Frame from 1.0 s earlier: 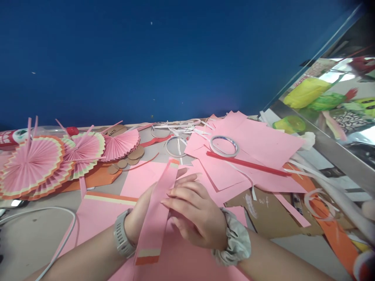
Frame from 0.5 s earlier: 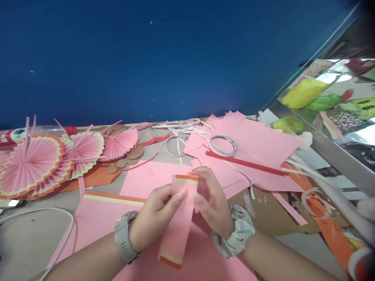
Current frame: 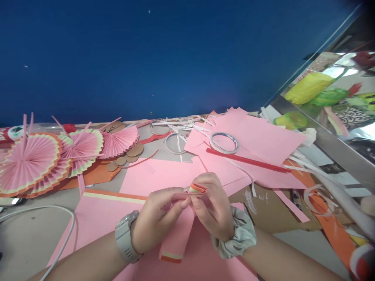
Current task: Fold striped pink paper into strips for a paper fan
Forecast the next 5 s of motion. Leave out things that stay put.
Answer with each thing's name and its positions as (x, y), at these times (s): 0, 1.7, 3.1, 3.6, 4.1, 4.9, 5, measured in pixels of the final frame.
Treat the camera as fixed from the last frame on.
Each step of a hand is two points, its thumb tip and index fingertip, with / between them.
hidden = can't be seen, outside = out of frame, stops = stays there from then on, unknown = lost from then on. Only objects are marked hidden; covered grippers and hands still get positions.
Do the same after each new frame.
folded pink paper with orange and yellow striped ends: (180, 226) (173, 221) hidden hidden hidden hidden hidden
left hand: (187, 201)/(197, 198) (176, 179)/(185, 196) unknown
right hand: (194, 196)/(188, 192) (188, 191)/(175, 166) unknown

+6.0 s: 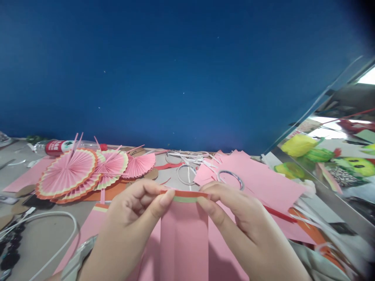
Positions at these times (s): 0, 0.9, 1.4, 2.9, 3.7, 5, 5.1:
folded pink paper with orange and yellow striped ends: (185, 238) (190, 251) (188, 252) (192, 226) (194, 234) (216, 215) (213, 210)
left hand: (170, 192)/(167, 202) (186, 207)/(183, 223) (190, 213)/(191, 225) (183, 201)/(177, 222) (191, 211)/(174, 229) (170, 227)/(191, 216) (171, 222)/(189, 213)
right hand: (202, 197)/(202, 218) (197, 199)/(201, 217) (198, 203)/(197, 210) (221, 177)/(222, 191) (211, 183)/(217, 200) unknown

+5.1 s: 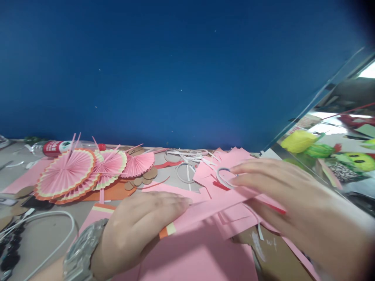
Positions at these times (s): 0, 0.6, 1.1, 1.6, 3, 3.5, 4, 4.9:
folded pink paper with orange and yellow striped ends: (211, 208) (201, 231) (199, 242) (197, 249) (166, 213) (166, 211) (176, 230) (210, 264)
left hand: (168, 220)/(186, 211) (169, 200)/(156, 226) (181, 209)/(176, 230) (181, 206)/(171, 225) (161, 197)/(168, 178) (155, 210)/(157, 175) unknown
right hand: (249, 197)/(234, 190) (204, 206)/(219, 227) (196, 209)/(210, 225) (191, 210)/(207, 222) (187, 199)/(197, 214) (193, 202)/(214, 218) (224, 225)/(226, 238) (245, 223)/(248, 241)

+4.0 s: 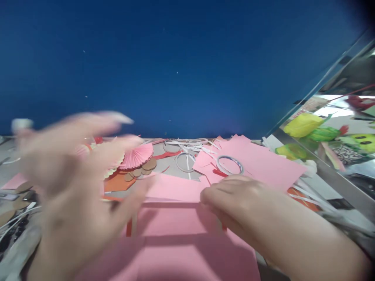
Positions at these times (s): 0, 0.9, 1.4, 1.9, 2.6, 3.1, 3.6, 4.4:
folded pink paper with orange and yellow striped ends: (175, 217) (209, 247) (237, 238) (189, 235) (183, 253) (191, 259) (189, 263) (182, 262)
right hand: (223, 210)/(225, 222) (245, 207)/(248, 224) unknown

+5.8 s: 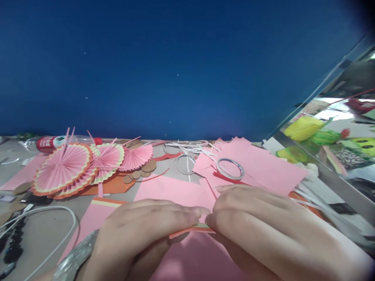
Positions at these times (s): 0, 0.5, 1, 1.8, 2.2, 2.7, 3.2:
folded pink paper with orange and yellow striped ends: (196, 224) (193, 218) (180, 236) (194, 242) (193, 235) (192, 232) (188, 245)
left hand: (170, 231)/(199, 219) (180, 220)/(198, 213) (178, 198)/(182, 204) (178, 212)/(184, 220) (168, 221)/(175, 211) (171, 208)/(178, 228) (173, 208)/(171, 231)
right hand: (225, 220)/(224, 244) (222, 214)/(215, 230) (208, 196)/(219, 214) (188, 217)/(190, 218) (188, 216)/(189, 228) (189, 210)/(190, 224) (189, 205)/(194, 217)

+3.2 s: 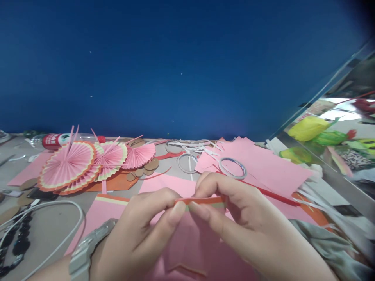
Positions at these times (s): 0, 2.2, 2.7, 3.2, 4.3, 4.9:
folded pink paper with orange and yellow striped ends: (193, 240) (269, 218) (279, 208) hidden (202, 240) (199, 252)
left hand: (177, 205)/(176, 228) (208, 258)/(214, 273) (203, 251)/(212, 263) (193, 209)/(194, 223) (188, 213)/(192, 225) (186, 223)/(186, 230)

